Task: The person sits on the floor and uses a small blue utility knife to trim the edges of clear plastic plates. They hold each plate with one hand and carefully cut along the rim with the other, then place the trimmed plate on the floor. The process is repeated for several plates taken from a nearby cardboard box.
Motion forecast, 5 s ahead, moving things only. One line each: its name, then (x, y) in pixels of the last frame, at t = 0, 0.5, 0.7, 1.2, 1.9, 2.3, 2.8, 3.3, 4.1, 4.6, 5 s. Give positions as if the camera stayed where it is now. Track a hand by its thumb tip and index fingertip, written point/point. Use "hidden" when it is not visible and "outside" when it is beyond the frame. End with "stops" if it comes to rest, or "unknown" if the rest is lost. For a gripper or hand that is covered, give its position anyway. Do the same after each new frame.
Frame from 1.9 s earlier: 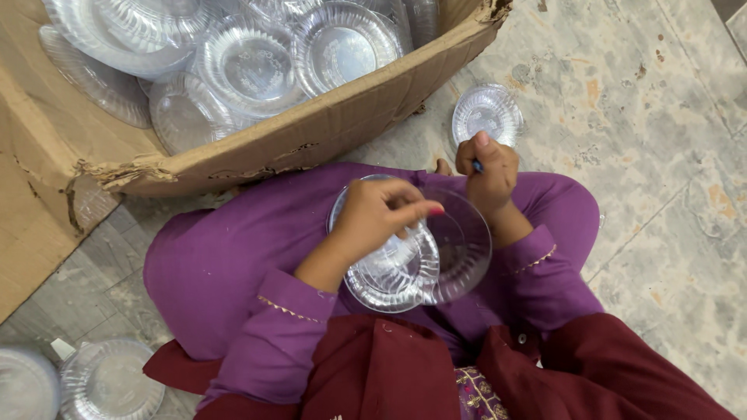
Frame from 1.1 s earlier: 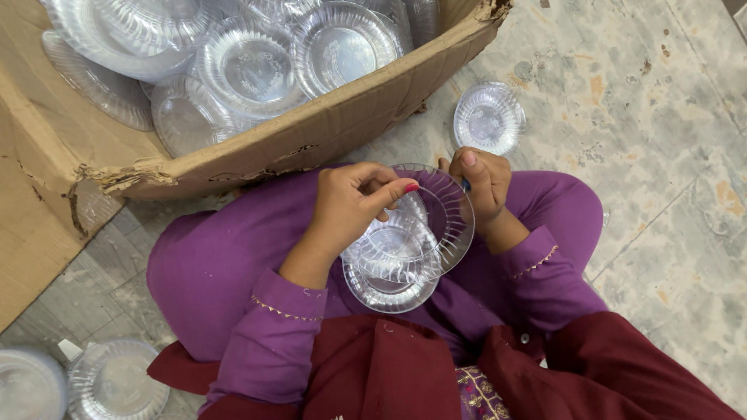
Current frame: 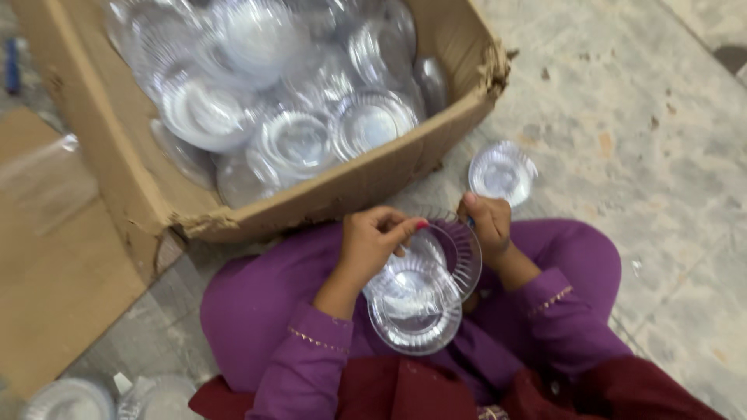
blue utility knife: (469, 220) (464, 234) (464, 233) (460, 231) (465, 230) (498, 216) (476, 237) (473, 239) (484, 238) (466, 246) (470, 179)
clear ribbed plastic plate: (428, 264) (424, 272) (426, 273) (427, 271) (432, 273) (443, 279) (444, 283) (444, 284) (447, 288) (454, 302) (425, 217)
left hand: (420, 224)/(410, 228) (420, 232)/(411, 241) (421, 234)/(408, 244) (424, 234)/(410, 243) (426, 237)/(415, 244) (436, 244)/(423, 251) (440, 248)/(423, 255) (440, 251)/(426, 257) (445, 252)/(428, 259) (458, 271)/(436, 275) (397, 214)/(393, 212)
right hand: (474, 199)/(467, 227) (469, 205)/(464, 233) (466, 204)/(463, 232) (461, 203)/(457, 234) (466, 202)/(461, 234) (496, 186)/(491, 220) (475, 208)/(474, 237) (472, 209)/(472, 238) (472, 211)/(475, 230) (458, 219)/(464, 239) (478, 177)/(458, 177)

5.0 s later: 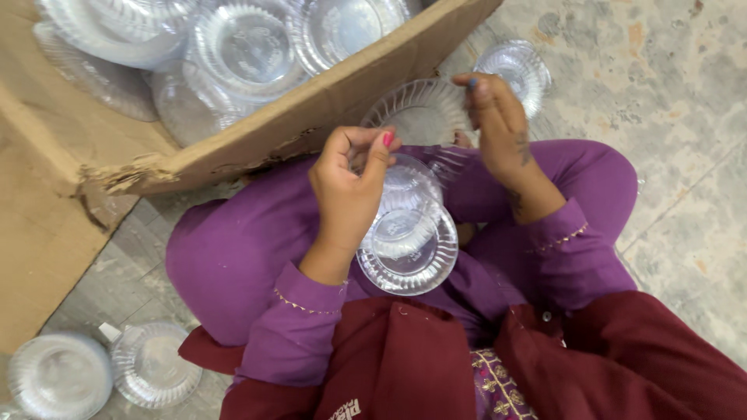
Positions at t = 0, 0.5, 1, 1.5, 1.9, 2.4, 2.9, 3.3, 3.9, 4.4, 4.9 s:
blue utility knife: (473, 86) (479, 112) (464, 176) (454, 175) (447, 167) (445, 182) (449, 180) (457, 174) (463, 170) (462, 173) (465, 161)
clear ribbed plastic plate: (417, 138) (424, 146) (424, 143) (427, 136) (429, 136) (430, 137) (430, 136) (433, 136) (432, 132) (428, 135) (426, 139)
left hand: (384, 136)/(379, 134) (410, 177)/(415, 140) (405, 151)/(408, 115) (401, 163)/(402, 112) (403, 161)/(402, 115) (414, 166)/(406, 118) (417, 166)/(410, 119) (421, 163)/(413, 120) (420, 159)/(414, 115) (420, 166)/(414, 121) (418, 164)/(415, 123)
right hand: (483, 84)/(457, 85) (454, 114)/(453, 86) (414, 178)/(416, 155) (427, 170)/(442, 158) (435, 168)/(448, 155) (433, 179)/(445, 168) (439, 179)/(450, 168) (447, 169)/(460, 158) (453, 163)/(467, 152) (456, 172)/(468, 158) (459, 159)/(473, 147)

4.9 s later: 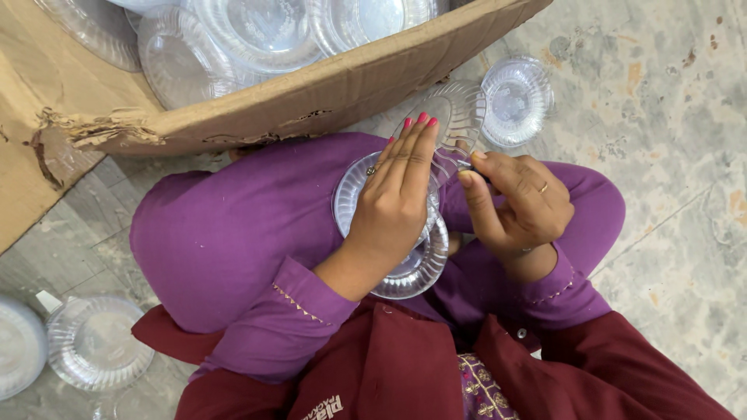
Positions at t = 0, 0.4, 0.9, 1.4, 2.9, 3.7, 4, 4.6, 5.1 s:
blue utility knife: (473, 169) (536, 173) (463, 180) (467, 173) (559, 149) (540, 131) (496, 136) (476, 169) (464, 181)
clear ribbed plastic plate: (435, 140) (432, 140) (434, 139) (434, 137) (462, 157) (457, 175) (456, 175) (414, 192) (414, 204)
left hand: (422, 165)/(428, 122) (422, 163)/(432, 121) (421, 164)/(424, 120) (418, 161)/(426, 118) (434, 181)/(449, 145) (431, 166)/(436, 124) (425, 151)/(433, 134) (418, 153)/(410, 151) (426, 171)/(418, 166)
right hand: (466, 166)/(483, 156) (509, 139)/(518, 129) (453, 178)/(470, 163) (458, 172)/(475, 161) (531, 122)/(542, 113) (517, 110)/(513, 98) (477, 128)/(492, 116) (463, 167)/(466, 151) (463, 188)/(460, 172)

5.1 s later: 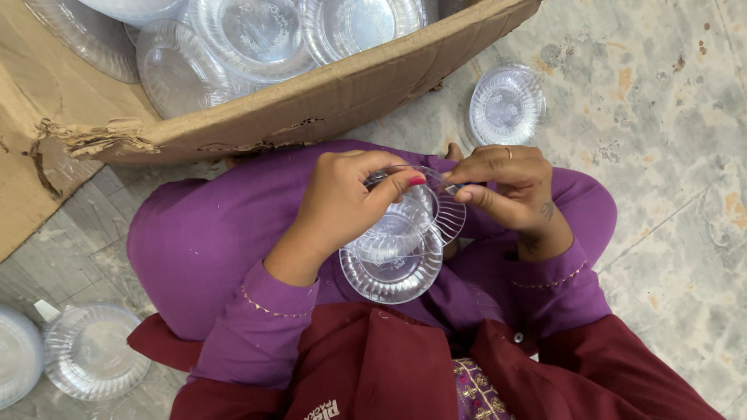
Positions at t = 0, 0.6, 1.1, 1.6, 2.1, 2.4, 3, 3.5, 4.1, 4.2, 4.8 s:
blue utility knife: (458, 187) (454, 200) (449, 199) (457, 205) (453, 203) (451, 200) (449, 200) (446, 197) (463, 211) (466, 211) (468, 201)
clear ribbed plastic plate: (409, 210) (405, 217) (402, 218) (410, 228) (406, 226) (406, 224) (404, 222) (399, 217) (424, 248) (422, 247) (414, 250)
left hand: (419, 177)/(411, 173) (420, 185)/(411, 177) (420, 189)/(410, 183) (427, 196)/(425, 192) (425, 192)/(422, 191) (425, 190)/(418, 188) (424, 192)/(416, 186) (424, 189)/(411, 181) (435, 205)/(436, 202) (435, 202)/(435, 202) (438, 215)/(429, 215)
right hand: (456, 194)/(453, 178) (457, 209)/(451, 187) (452, 209)/(447, 186) (464, 219)/(450, 192) (461, 216)/(450, 193) (458, 209)/(448, 189) (455, 211)/(446, 190) (452, 209)/(445, 187) (479, 217)/(459, 201) (475, 220)/(459, 198) (474, 210)/(462, 189)

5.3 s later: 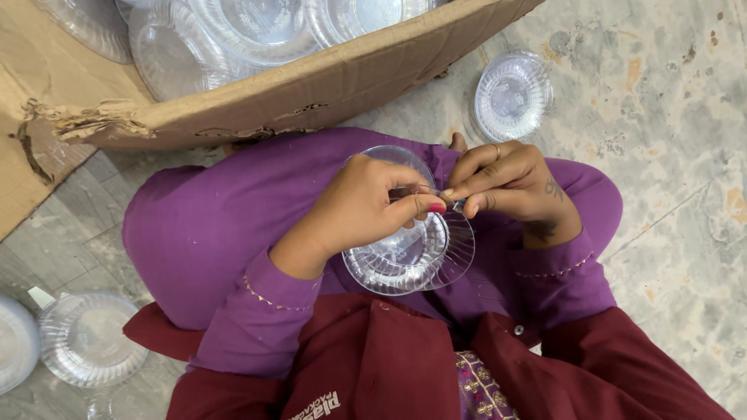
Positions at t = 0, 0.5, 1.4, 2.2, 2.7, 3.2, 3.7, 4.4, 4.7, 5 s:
blue utility knife: (458, 205) (452, 202) (457, 128) (450, 128) (431, 127) (424, 137) (422, 138) (424, 139) (427, 141) (436, 153)
clear ribbed plastic plate: (414, 240) (410, 234) (405, 146) (399, 148) (381, 143) (378, 147) (377, 150) (381, 152) (387, 154) (395, 170)
left hand: (441, 205)/(429, 203) (438, 204)/(425, 195) (356, 116)/(363, 100) (367, 123)/(367, 99) (347, 116)/(346, 90) (347, 118)/(349, 96) (348, 124)/(347, 102) (351, 127)/(350, 104) (359, 123)/(359, 97) (395, 146)/(388, 109)
right hand: (468, 216)/(452, 192) (460, 214)/(447, 191) (450, 125)/(433, 98) (417, 129)/(413, 124) (405, 124)/(405, 123) (401, 130)/(405, 128) (401, 130)/(405, 130) (402, 131)/(405, 133) (404, 130)/(407, 132) (410, 141)/(410, 139)

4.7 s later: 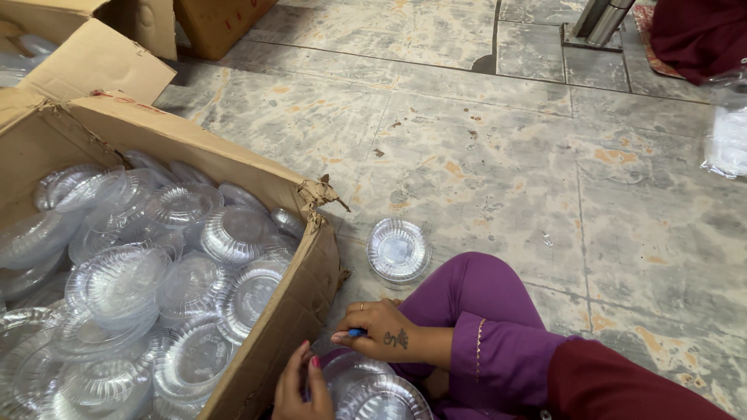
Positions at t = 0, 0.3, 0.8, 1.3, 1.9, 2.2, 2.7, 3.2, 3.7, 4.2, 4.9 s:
blue utility knife: (356, 333) (364, 336) (376, 325) (379, 321) (391, 278) (397, 276) (451, 202) (390, 287) (379, 344) (382, 340) (388, 365)
clear ribbed plastic plate: (343, 362) (347, 373) (363, 372) (338, 361) (351, 331) (347, 332) (394, 253) stops
clear ribbed plastic plate: (358, 393) (358, 393) (358, 393) (358, 393) (358, 393) (358, 393) (365, 404) (357, 399) (357, 401) (360, 400) (372, 400)
left hand: (315, 357)/(303, 342) (336, 356)/(310, 343) (343, 360)/(319, 352) (285, 366)/(279, 359) (304, 360)/(290, 343) (303, 360)/(291, 344) (392, 398)/(363, 365) (361, 363)/(350, 369) (346, 359)/(333, 363) (365, 385)/(350, 380) outside/(350, 375)
right hand: (334, 342)/(341, 338) (340, 346)/(342, 344) (353, 337)/(355, 342) (358, 334)/(351, 330) (368, 286)/(363, 293) (373, 289)/(364, 288) (431, 206)/(441, 189) (379, 301)/(364, 289) (384, 383)/(366, 353) (378, 365)/(372, 346) (392, 384)/(368, 362)

